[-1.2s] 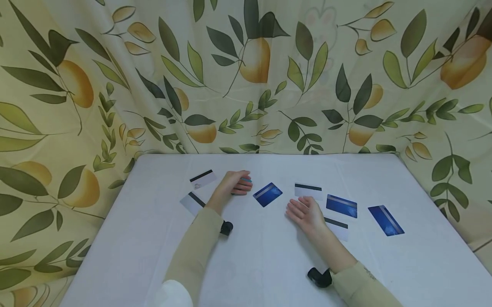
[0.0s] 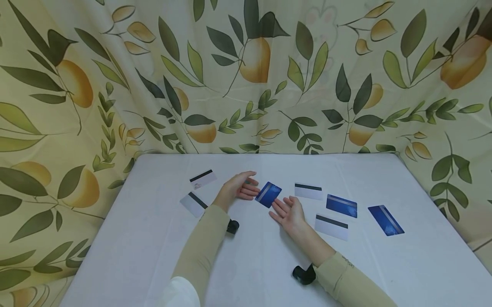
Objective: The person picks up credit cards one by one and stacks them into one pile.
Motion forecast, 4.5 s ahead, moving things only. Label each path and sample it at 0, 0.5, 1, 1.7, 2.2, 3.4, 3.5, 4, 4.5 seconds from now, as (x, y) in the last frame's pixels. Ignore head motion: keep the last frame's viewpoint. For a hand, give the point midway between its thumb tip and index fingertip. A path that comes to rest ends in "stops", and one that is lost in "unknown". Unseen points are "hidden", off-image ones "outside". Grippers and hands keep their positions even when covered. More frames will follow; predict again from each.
blue credit card with silver stripe: (268, 194) (268, 195) (268, 195) (267, 197) (267, 198) (273, 198) (273, 198) (272, 203) (271, 211)
left hand: (266, 179) (263, 181) (264, 181) (268, 183) (269, 188) (272, 195) (272, 195) (271, 197) (272, 204)

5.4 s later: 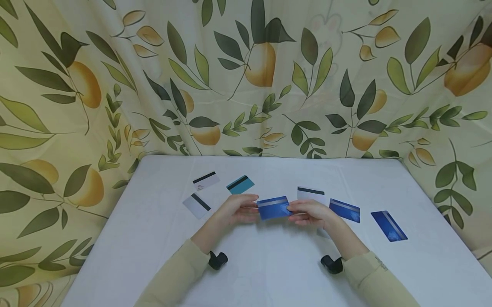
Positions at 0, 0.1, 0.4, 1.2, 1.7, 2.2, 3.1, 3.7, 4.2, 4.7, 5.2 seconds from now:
blue credit card with silver stripe: (274, 208) (274, 206) (272, 207) (270, 213) (269, 216) stops
left hand: (267, 198) (266, 200) (268, 206) (265, 214) (263, 214) (262, 215) (264, 217) (264, 215) stops
right hand: (295, 208) (296, 207) (295, 208) (292, 215) (291, 216) (290, 215) (290, 216) (290, 217) (289, 217) (290, 217) (308, 209)

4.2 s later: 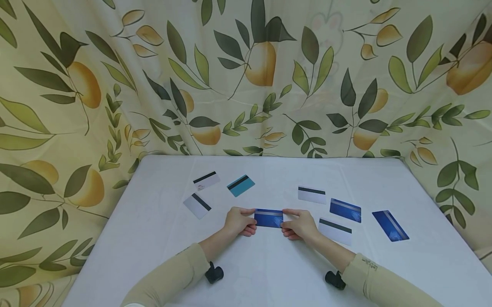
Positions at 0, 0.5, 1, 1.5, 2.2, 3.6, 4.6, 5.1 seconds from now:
left hand: (264, 215) (264, 214) (267, 213) (287, 212) (307, 218) (323, 221) stops
right hand: (290, 217) (291, 216) (309, 209) (334, 210) (372, 220) (373, 227) stops

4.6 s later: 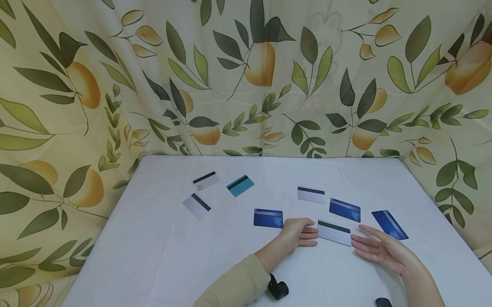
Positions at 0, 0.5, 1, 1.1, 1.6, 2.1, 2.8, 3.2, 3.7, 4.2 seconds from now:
white credit card with black stripe: (334, 232) (334, 233) (335, 236) (334, 236) (333, 234) (329, 226) (316, 211) (305, 207) (292, 206) (279, 209)
left hand: (322, 222) (323, 222) (328, 227) (328, 227) (326, 226) (321, 219) (309, 208) (299, 204) (285, 203) (274, 207)
right hand: (371, 226) (372, 229) (370, 231) (369, 232) (365, 232) (359, 225) (343, 213) (332, 208) (317, 206) (304, 210)

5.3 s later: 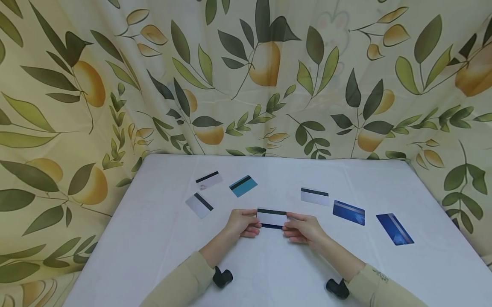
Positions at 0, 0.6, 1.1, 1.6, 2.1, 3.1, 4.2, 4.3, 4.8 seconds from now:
left hand: (267, 216) (267, 215) (267, 217) (267, 216) (267, 217) (266, 217) (216, 193) (210, 192) (194, 189)
right hand: (295, 218) (294, 219) (294, 219) (293, 220) (293, 220) (293, 220) (277, 213) (273, 214) (252, 215)

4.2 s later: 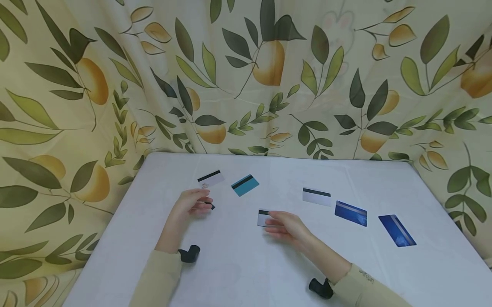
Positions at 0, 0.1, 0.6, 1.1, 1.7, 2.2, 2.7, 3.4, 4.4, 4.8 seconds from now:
white credit card with black stripe: (204, 204) (204, 204) (204, 204) (204, 204) (204, 204) (201, 203) (203, 202) (205, 201) (210, 198) (216, 195)
left hand: (218, 192) (212, 191) (196, 188) (191, 187) (193, 190) (194, 192) (194, 193) (200, 194) (207, 194) (210, 193)
right hand: (279, 213) (275, 213) (254, 215) (240, 212) (229, 208) (227, 209) (229, 206) (232, 204) (232, 202) (237, 198)

